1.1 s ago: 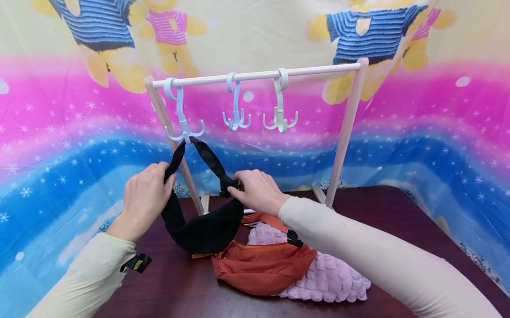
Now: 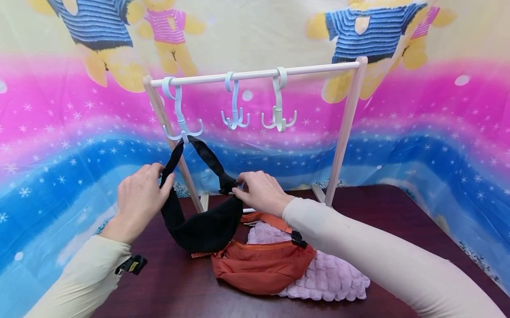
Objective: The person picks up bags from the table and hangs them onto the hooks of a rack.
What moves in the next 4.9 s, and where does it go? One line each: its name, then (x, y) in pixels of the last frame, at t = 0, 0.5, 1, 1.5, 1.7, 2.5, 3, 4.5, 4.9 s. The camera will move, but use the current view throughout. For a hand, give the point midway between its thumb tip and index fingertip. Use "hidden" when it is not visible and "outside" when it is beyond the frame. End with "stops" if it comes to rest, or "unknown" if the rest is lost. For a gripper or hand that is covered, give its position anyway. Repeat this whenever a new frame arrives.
left hand: (169, 172) (167, 174) (165, 176) (165, 180) (165, 182) (170, 193) (172, 195) (186, 213) (191, 218)
right hand: (236, 188) (240, 190) (244, 192) (249, 194) (254, 195) (264, 199) (268, 203) (282, 221) (284, 223)

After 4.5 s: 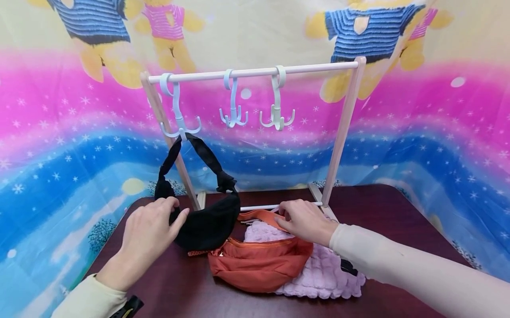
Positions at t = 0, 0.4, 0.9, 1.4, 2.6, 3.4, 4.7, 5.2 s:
left hand: (184, 211) (188, 216) (195, 219) (204, 224) (227, 232) (239, 236) (231, 233) (226, 232)

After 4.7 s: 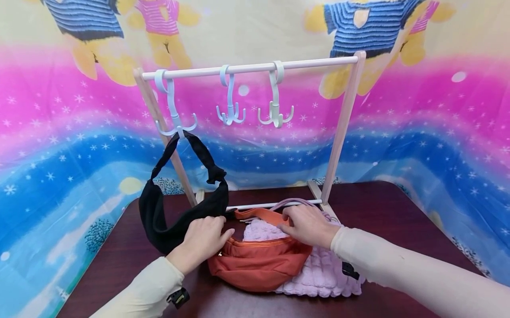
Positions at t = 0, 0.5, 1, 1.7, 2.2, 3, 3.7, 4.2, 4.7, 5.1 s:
left hand: (230, 232) (225, 231) (222, 227) (226, 222) (226, 218) (230, 215) (229, 214) (231, 217) (234, 224) (235, 227)
right hand: (285, 224) (286, 222) (287, 222) (290, 223) (291, 223) (290, 219) (291, 221) (295, 223) (299, 226) (301, 230)

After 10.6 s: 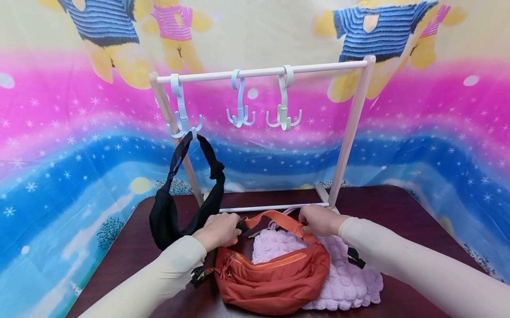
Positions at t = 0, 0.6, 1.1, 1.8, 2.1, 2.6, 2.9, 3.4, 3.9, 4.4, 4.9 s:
left hand: (241, 232) (240, 228) (240, 223) (238, 223) (238, 221) (240, 220) (241, 217) (240, 214) (239, 211) (237, 206) (239, 196)
right hand: (306, 233) (306, 229) (305, 226) (306, 225) (306, 224) (308, 223) (306, 221) (307, 218) (307, 213) (303, 207) (301, 201)

